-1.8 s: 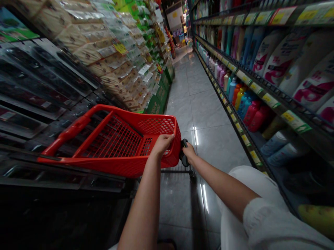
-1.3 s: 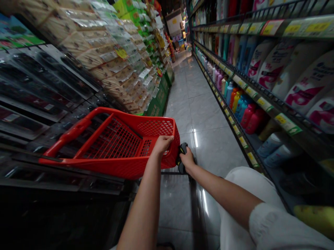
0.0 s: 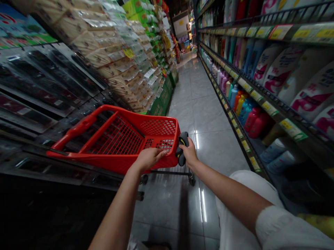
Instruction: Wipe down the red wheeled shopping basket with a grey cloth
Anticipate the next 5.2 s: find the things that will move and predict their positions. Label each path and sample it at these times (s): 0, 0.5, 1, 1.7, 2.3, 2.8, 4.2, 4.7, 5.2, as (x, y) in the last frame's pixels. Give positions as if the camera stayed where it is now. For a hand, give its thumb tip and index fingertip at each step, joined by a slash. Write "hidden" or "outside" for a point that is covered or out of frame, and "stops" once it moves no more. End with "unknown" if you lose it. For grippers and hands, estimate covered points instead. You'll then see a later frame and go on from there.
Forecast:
red wheeled shopping basket: (126, 142) (127, 144) (126, 145) (122, 152) (122, 160) (119, 164) (119, 164) (116, 171) (115, 174)
grey cloth: (182, 147) (183, 153) (187, 151) (191, 149) (191, 145) (190, 138) (189, 136) (177, 145) (176, 144)
left hand: (167, 151)/(164, 157) (172, 142)/(168, 148) (180, 132)/(174, 140) (184, 131)/(181, 138) (171, 140)/(169, 148) (171, 140)/(169, 146) (172, 139)/(170, 147) (168, 130)/(171, 144) unknown
right hand: (180, 146)/(182, 138) (182, 150)/(183, 144) (186, 146)/(188, 140) (189, 145)/(193, 140) (189, 140)/(192, 137) (188, 134)/(191, 129) (187, 131)/(186, 129) (176, 144)/(176, 139) (176, 142)/(174, 137)

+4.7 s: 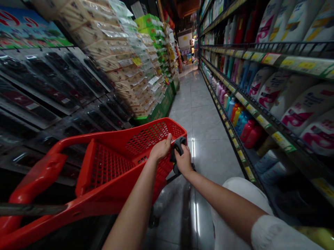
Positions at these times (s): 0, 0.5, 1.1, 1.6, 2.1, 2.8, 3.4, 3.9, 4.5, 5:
red wheeled shopping basket: (118, 171) (117, 173) (115, 177) (115, 176) (115, 176) (116, 173) (117, 174) (116, 174) (111, 182) (112, 181)
grey cloth: (177, 149) (177, 148) (173, 144) (169, 149) (188, 139) (185, 138) (186, 141) (182, 144) (179, 150) (175, 143)
right hand: (177, 148)/(176, 144) (177, 147)/(176, 142) (176, 150)/(170, 140) (174, 156)/(166, 146) (187, 136)/(185, 132) (186, 140)/(187, 132) (185, 140)/(184, 134) (180, 143)/(180, 137) (177, 150)/(178, 141) (172, 143)/(176, 134)

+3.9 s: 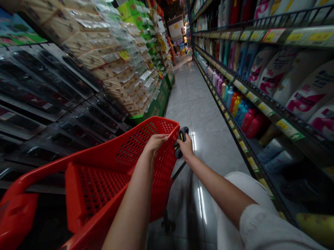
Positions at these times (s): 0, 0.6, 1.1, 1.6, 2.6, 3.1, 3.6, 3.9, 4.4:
red wheeled shopping basket: (110, 184) (104, 194) (105, 192) (107, 189) (111, 185) (112, 184) stops
grey cloth: (181, 142) (178, 148) (173, 141) (169, 145) (183, 142) (178, 150) (172, 158) (175, 156) (176, 149)
left hand: (173, 138)/(173, 136) (167, 152)/(167, 145) (168, 149)/(168, 143) (166, 145)/(169, 141) (166, 147)/(170, 142) (167, 144)/(170, 139) stops
right hand: (178, 141)/(179, 135) (176, 148)/(177, 138) (169, 142)/(173, 131) (165, 150)/(170, 138) (182, 141)/(181, 133) unknown

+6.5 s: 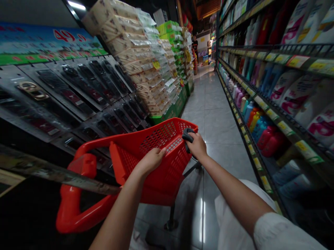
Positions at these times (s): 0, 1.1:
left hand: (170, 148)/(166, 157) (164, 143)/(166, 157)

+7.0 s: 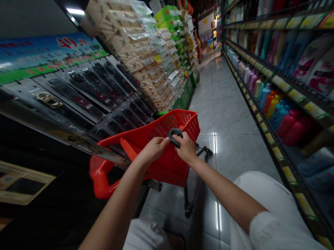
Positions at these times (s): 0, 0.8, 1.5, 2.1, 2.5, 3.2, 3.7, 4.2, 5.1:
red wheeled shopping basket: (153, 149) (137, 167) (129, 173) (126, 165) (135, 155) (126, 163) (133, 160) (136, 160) (137, 160)
grey cloth: (175, 136) (166, 146) (149, 158) (163, 150) (187, 138) (162, 164) (180, 152) (174, 157) (176, 169)
left hand: (173, 138)/(170, 144) (72, 153)/(110, 161) (73, 155)/(111, 165) (69, 160)/(110, 164) (75, 152)/(111, 163) (72, 158)/(111, 162) (74, 153)/(111, 162) (81, 150)/(113, 164) (81, 150)/(114, 162)
right hand: (178, 145)/(173, 135) (171, 157)/(162, 146) (157, 166)/(145, 159) (169, 161)/(160, 150) (186, 137)/(184, 131) (161, 168)/(156, 164) (180, 156)/(177, 147) (171, 155)/(170, 152) (177, 177)/(171, 174)

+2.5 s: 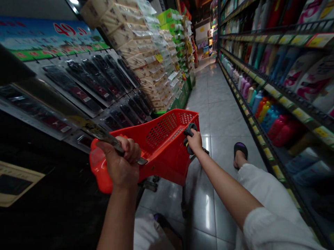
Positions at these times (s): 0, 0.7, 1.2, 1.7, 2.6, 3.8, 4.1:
red wheeled shopping basket: (152, 146) (145, 153) (150, 151) (152, 151) (154, 151) (165, 146) (165, 146)
grey cloth: (189, 136) (168, 160) (183, 150) (178, 155) (178, 167) (189, 159) (193, 164)
left hand: (96, 138)/(127, 154) (94, 143)/(127, 153) (94, 139)/(127, 152) (101, 137)/(130, 154) (101, 137)/(130, 152) (103, 142)/(136, 152) (97, 138)/(136, 150)
right hand: (189, 136)/(186, 130) (167, 164)/(162, 161) (184, 154)/(181, 145) (175, 152)/(173, 150) (180, 175)/(174, 171) (188, 166)/(186, 157) (189, 162)/(187, 155)

